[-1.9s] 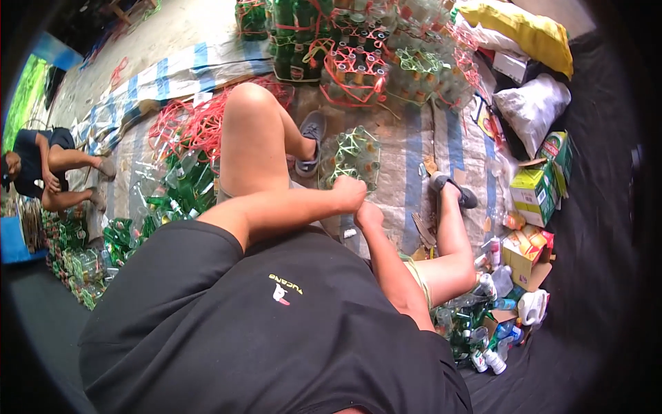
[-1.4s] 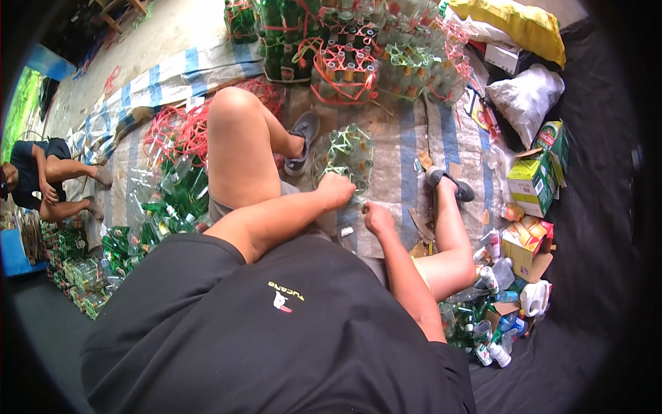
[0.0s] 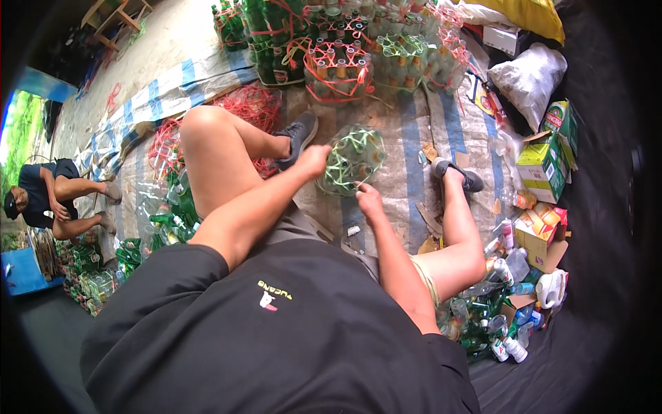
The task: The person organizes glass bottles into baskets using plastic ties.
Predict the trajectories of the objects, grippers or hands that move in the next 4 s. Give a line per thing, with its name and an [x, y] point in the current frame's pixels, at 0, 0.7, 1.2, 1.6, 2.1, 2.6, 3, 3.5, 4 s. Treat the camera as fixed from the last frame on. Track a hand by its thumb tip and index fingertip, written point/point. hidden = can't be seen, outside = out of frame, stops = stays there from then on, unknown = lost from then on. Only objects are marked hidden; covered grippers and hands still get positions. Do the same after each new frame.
left hand: [324, 160]/[328, 155] [359, 191]/[355, 192] [354, 186]/[352, 181] [340, 170]/[338, 169] [344, 158]/[341, 154] [350, 155]/[349, 153] [351, 151]/[350, 152] [352, 165]/[354, 165] [355, 182]/[355, 179]
right hand: [359, 194]/[357, 182] [355, 188]/[358, 191] [362, 186]/[363, 187] [359, 190]/[362, 194] [355, 175]/[363, 174] [358, 166]/[357, 166] [363, 168]/[362, 169] [368, 188]/[372, 187] [370, 194]/[374, 198]

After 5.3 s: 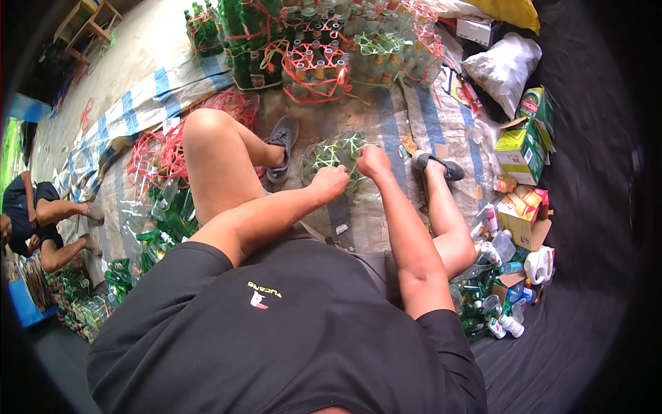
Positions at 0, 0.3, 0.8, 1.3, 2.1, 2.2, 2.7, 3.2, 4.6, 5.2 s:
left hand: [343, 183]/[338, 183] [341, 182]/[339, 183] [350, 182]/[351, 178] [349, 178]/[353, 180] [342, 159]/[340, 156] [340, 157]/[338, 154] [349, 147]/[350, 146] [346, 144]/[345, 145] [356, 167]/[357, 165] [363, 158]/[352, 162]
right hand: [362, 160]/[363, 158] [366, 175]/[371, 177] [360, 181]/[360, 182] [353, 178]/[353, 179] [361, 179]/[362, 181] [360, 178]/[362, 180] [361, 176]/[362, 179] [361, 176]/[362, 178] [366, 169]/[364, 167] [363, 156]/[368, 154]

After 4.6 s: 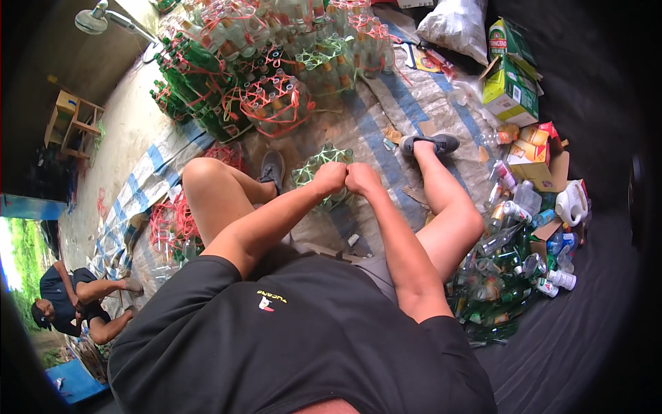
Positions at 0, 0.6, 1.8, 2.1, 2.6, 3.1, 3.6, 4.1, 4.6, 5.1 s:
bundle of clear glass bottles tied with green plastic strap: [322, 172] [329, 180] [338, 159] [338, 160] [315, 175] [310, 174] [317, 172] [320, 175] [327, 185] [316, 183]
left hand: [342, 178]/[342, 175] [347, 166]/[338, 174] [374, 148]/[372, 150] [374, 151]/[374, 154] [367, 163]/[364, 164] [351, 174]/[352, 173] [355, 172]/[354, 171] [357, 183]/[352, 174] [341, 149]/[342, 139] [294, 137]/[299, 127]
right hand: [350, 176]/[349, 175] [345, 165]/[350, 160] [365, 157]/[368, 162] [380, 161]/[382, 167] [363, 161]/[365, 164] [359, 167]/[361, 167] [373, 181]/[369, 180] [365, 190]/[363, 189] [359, 214]/[359, 217] [339, 183]/[349, 157]

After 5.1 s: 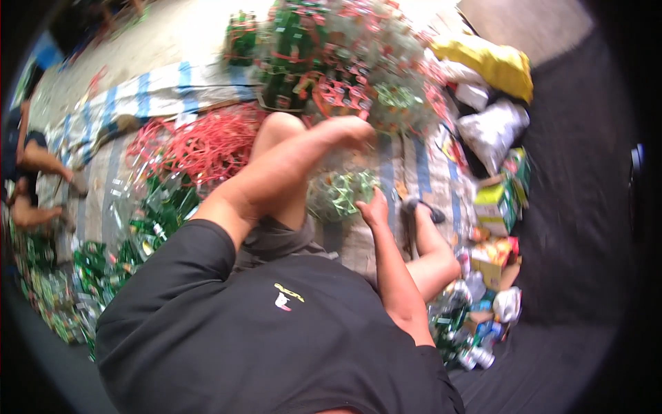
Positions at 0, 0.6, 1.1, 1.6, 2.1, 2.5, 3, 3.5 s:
bundle of clear glass bottles tied with green plastic strap: [344, 194] [378, 200] [351, 194] [379, 165] [386, 146] stops
left hand: [361, 149]/[367, 144] [371, 163]/[376, 161] [359, 158]/[361, 158] [357, 144]/[353, 140] [360, 143]/[356, 144] [364, 155]/[363, 157] [396, 65]/[403, 53] [381, 130]/[382, 130]
right hand: [357, 204]/[375, 188] [339, 194]/[371, 181] [343, 193]/[368, 180] [380, 161]/[400, 153] [388, 139]/[409, 136] [424, 144]/[428, 139] [536, 192]/[533, 186] [439, 193]/[436, 192]

